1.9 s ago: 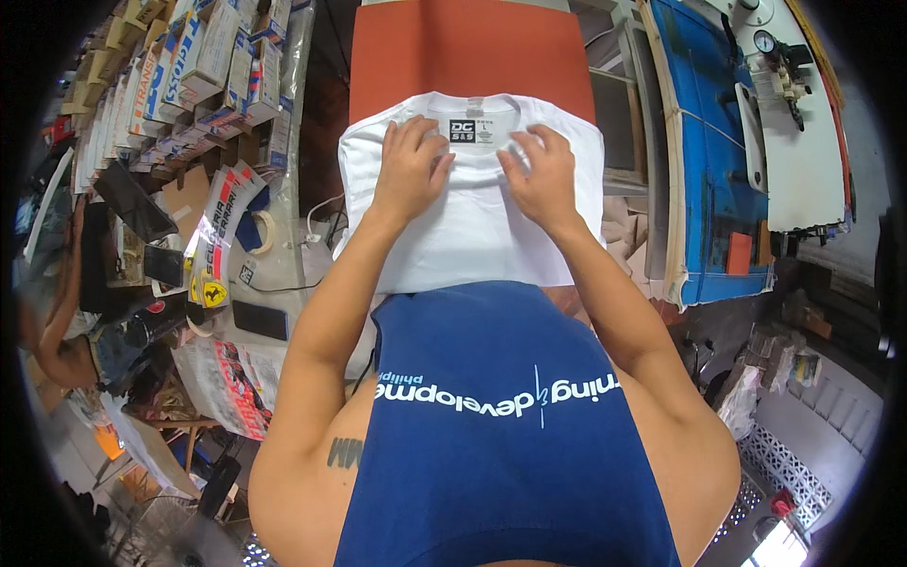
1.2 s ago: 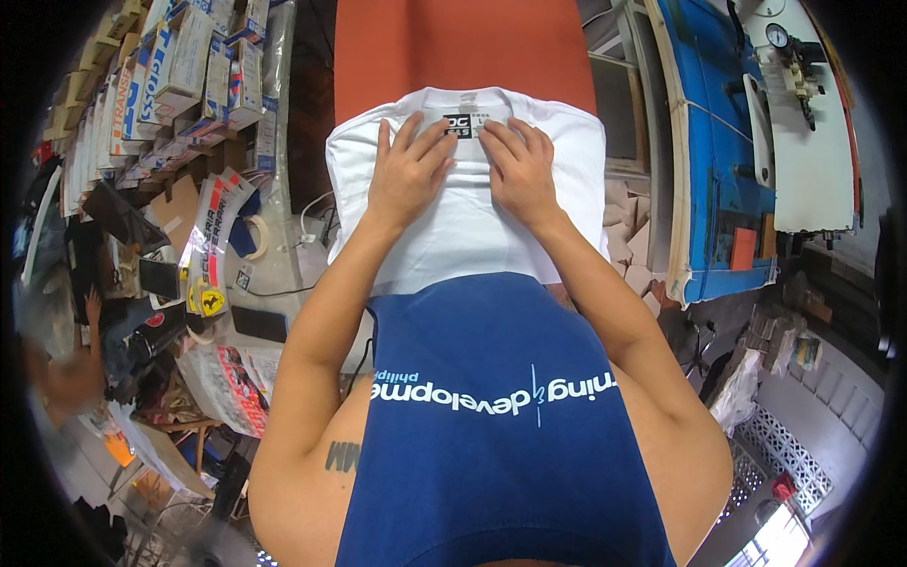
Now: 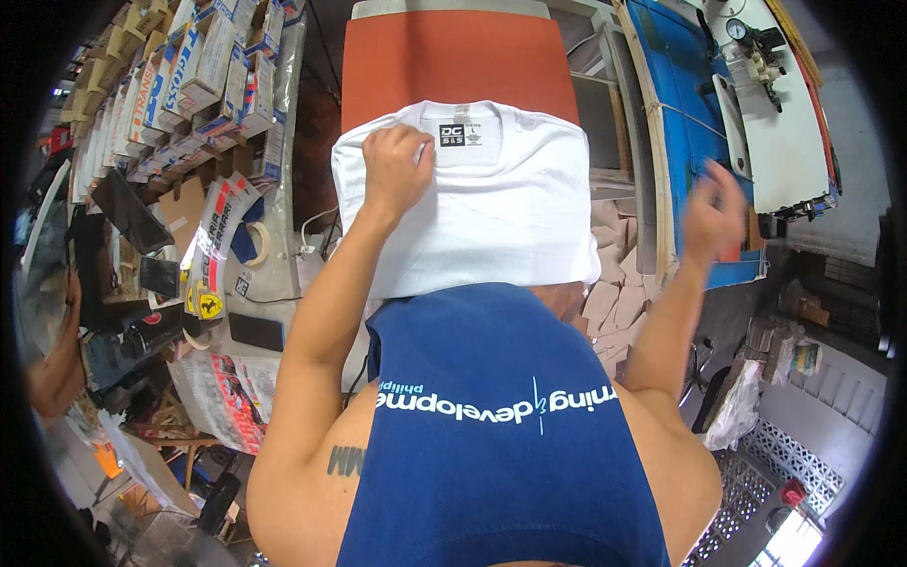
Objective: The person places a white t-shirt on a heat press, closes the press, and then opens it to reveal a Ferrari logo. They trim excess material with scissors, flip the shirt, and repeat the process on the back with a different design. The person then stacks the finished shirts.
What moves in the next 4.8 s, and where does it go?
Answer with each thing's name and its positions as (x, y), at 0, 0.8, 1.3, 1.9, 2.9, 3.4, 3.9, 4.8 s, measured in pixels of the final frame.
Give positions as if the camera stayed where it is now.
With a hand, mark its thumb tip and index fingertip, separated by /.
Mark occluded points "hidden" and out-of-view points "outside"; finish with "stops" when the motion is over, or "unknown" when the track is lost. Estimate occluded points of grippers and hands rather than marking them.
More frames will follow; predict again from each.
blue swing-away heat press head: (723, 135) (723, 138) (656, 141) (508, 152) (496, 165) (507, 147) (502, 150) (469, 154)
left hand: (429, 147)/(430, 141) (435, 153)/(435, 144) (436, 151)/(439, 144) (269, 249)/(264, 238) (323, 388)/(313, 380) outside unknown
right hand: (709, 178)/(711, 163) (756, 199)/(762, 216) (684, 196)/(704, 195) (510, 186)/(642, 119) (462, 202)/(484, 187) (452, 203)/(478, 195) (452, 205)/(472, 192) (474, 188)/(502, 183)

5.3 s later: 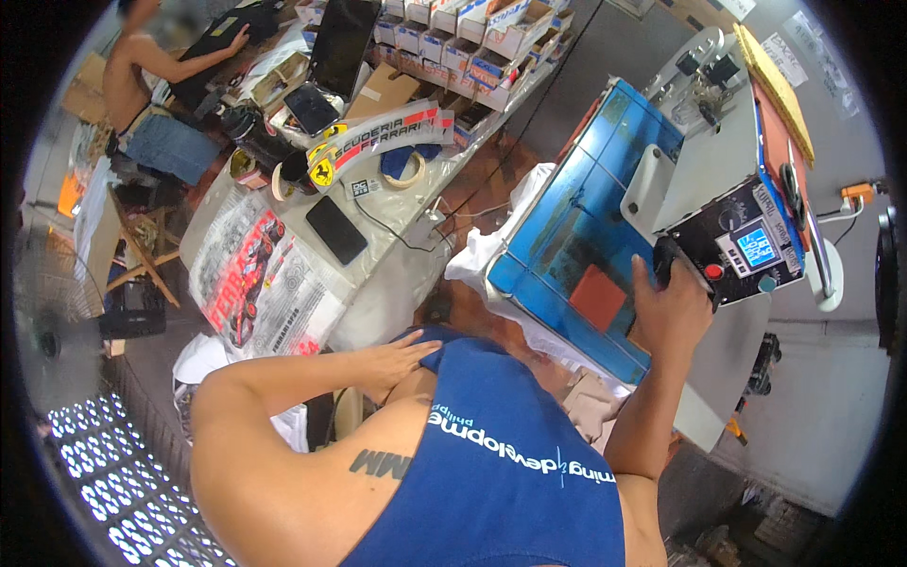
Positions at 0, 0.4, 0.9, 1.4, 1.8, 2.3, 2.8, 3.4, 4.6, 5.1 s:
blue swing-away heat press head: (659, 220) (653, 222) (667, 227) (662, 226) (672, 229) (681, 237) (686, 245) (687, 246) (687, 248) (710, 255)
left hand: (398, 402)/(442, 364) (399, 386)/(439, 359) (421, 398)/(461, 362) (433, 410)/(471, 367) (433, 409)/(469, 366) (432, 393)/(464, 362) (434, 384)/(462, 360) (436, 375)/(458, 351) (433, 382)/(463, 354) (537, 214)/(531, 215)
right hand: (642, 258)/(664, 277) (647, 244)/(664, 277) (639, 250)/(658, 277) (640, 249)/(656, 269) (639, 252)/(654, 275) (636, 256)/(653, 270) (633, 259)/(650, 263) (633, 257)/(648, 263) (634, 251)/(649, 274) (679, 302)/(688, 329)

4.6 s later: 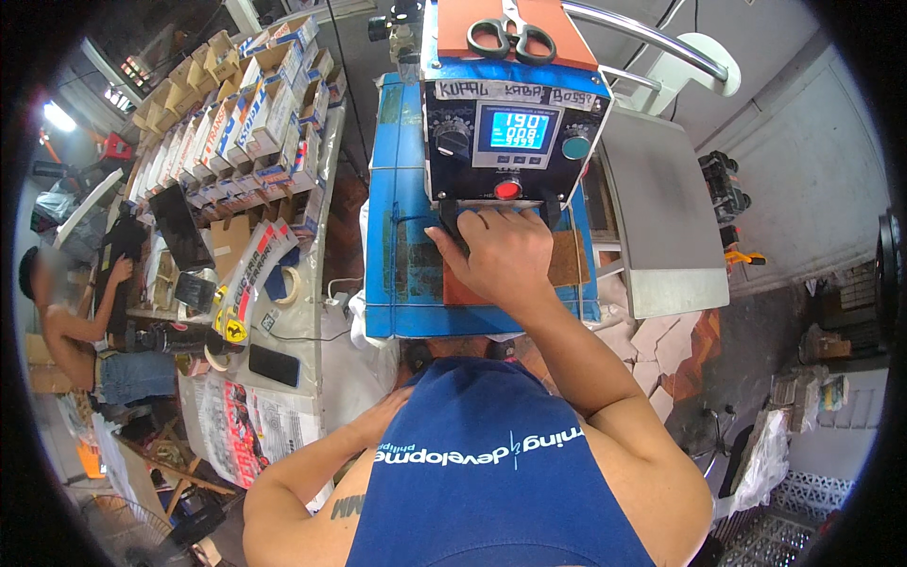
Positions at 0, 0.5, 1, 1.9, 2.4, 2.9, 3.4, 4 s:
white t-shirt: (359, 315) (359, 315) (359, 315) (359, 315) (468, 280) (467, 166) (468, 204) (467, 211)
blue swing-away heat press head: (489, 184) (537, 169) (659, 183) (705, 183) stops
small black neck label transfer: hidden hidden (460, 208) (456, 205) (461, 146) (471, 52) (460, 95) (456, 97)
left hand: (414, 431)/(423, 394) (379, 253)/(379, 255) (446, 187)/(443, 182) (405, 171)/(404, 162) (349, 256)/(343, 249) (253, 94)/(247, 98) (354, 98)/(356, 103) (451, 113)/(452, 107)
right hand: (438, 233)/(472, 237) (533, 231)/(562, 247) (680, 224)/(691, 219) (710, 227)/(715, 228) (605, 226)/(605, 221) (694, 98)/(694, 101) (568, 95)/(565, 101) (467, 116)/(478, 110)

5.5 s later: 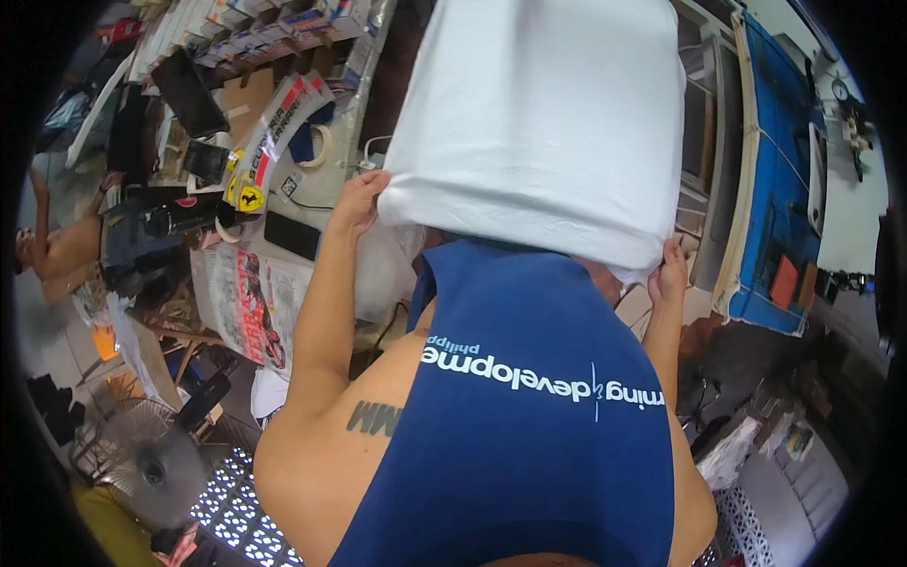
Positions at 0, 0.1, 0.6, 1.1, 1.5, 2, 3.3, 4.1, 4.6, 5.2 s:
white t-shirt: (546, 113) (544, 118) (543, 121) (547, 91) (545, 86) (546, 85) (554, 103) stops
Scuderia Ferrari logo transfer sheet: (278, 135) (278, 135) (278, 135) (278, 135) (278, 135) (278, 135) (278, 135) (279, 116) (534, 83) (527, 137)
left hand: (379, 175)/(389, 176) (374, 175)/(383, 175) (380, 175)/(390, 175) (381, 37)/(397, 40) outside outside (377, 160)/(375, 161) (290, 93)/(287, 86) (543, 77)/(550, 65) (575, 189)/(593, 165)
right hand: (663, 238)/(659, 232) (664, 241)/(659, 236) (657, 233)/(650, 230) (689, 101)/(677, 104) (667, 37)/(657, 40) (686, 47)/(686, 56) (665, 224)/(665, 230) (715, 214)/(719, 215) unknown

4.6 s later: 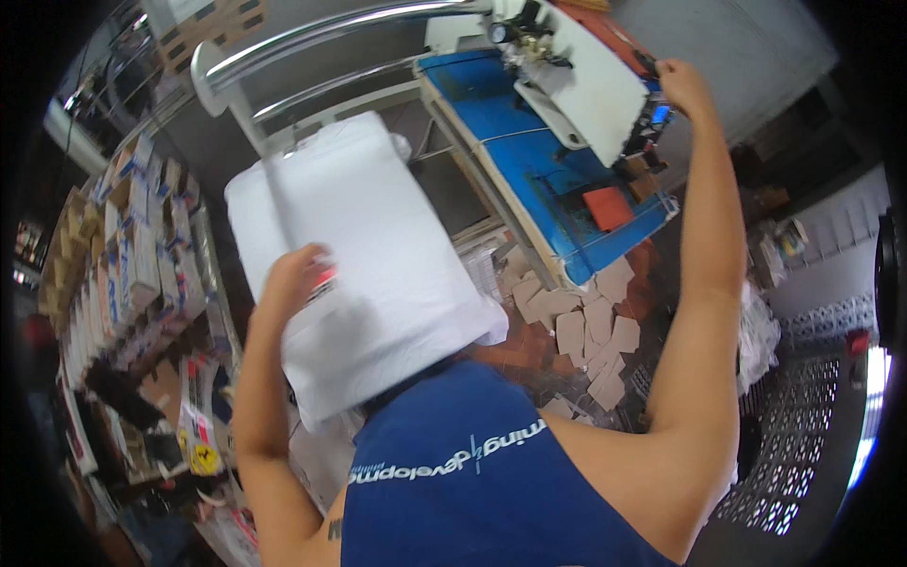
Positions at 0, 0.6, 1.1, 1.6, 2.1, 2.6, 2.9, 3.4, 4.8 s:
black-handled scissors: (645, 61) (612, 169) (480, 355) (450, 362) (453, 362) (452, 357) (455, 359) (453, 364) (507, 356)
Scuderia Ferrari logo transfer sheet: (315, 281) (340, 318) (348, 324) (354, 325) (354, 325) (357, 331) (354, 325) (355, 325) (351, 333)
left hand: (324, 267)/(323, 253) (407, 320)/(402, 295) (414, 327)/(418, 319) (416, 329)/(422, 321) (416, 328)/(423, 320) (420, 334)/(426, 327) (418, 327)/(424, 319) (417, 326)/(424, 319) (429, 341)/(428, 328)
right hand: (661, 61)/(664, 63) (612, 192)/(605, 173) (473, 361)/(474, 336) (443, 372)/(446, 345) (445, 377)/(448, 351) (441, 364)/(445, 340) (449, 369)/(450, 348) (445, 375)/(447, 353) (505, 357)/(500, 336)

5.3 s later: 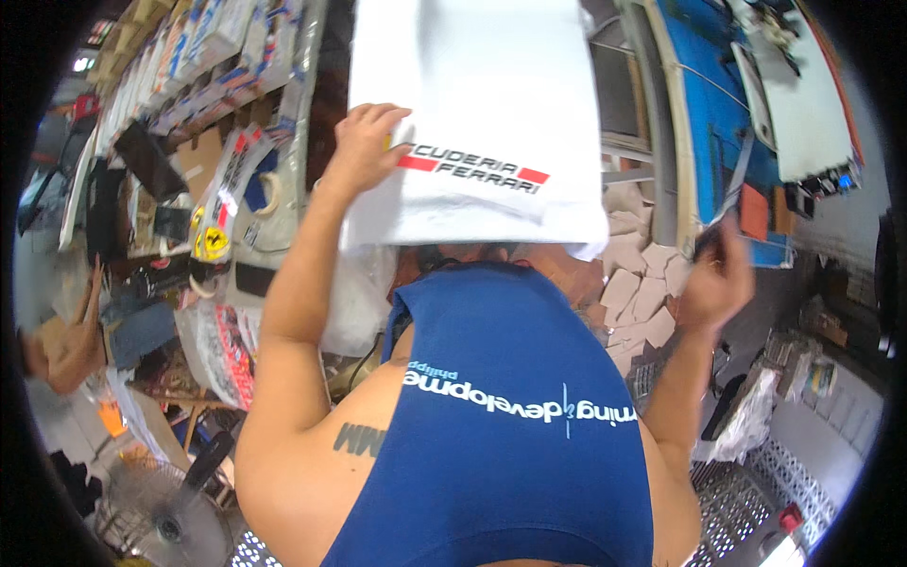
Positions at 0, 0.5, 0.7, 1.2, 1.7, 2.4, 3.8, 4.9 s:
black-handled scissors: (726, 213) (855, 130) hidden hidden hidden hidden hidden hidden
Scuderia Ferrari logo transfer sheet: (456, 163) (455, 166) (459, 98) (467, 19) stops
left hand: (399, 148)/(404, 116) (402, 152)/(400, 137) (410, 89)/(409, 76) (420, 15)/(415, 3) (411, 63)/(402, 40) stops

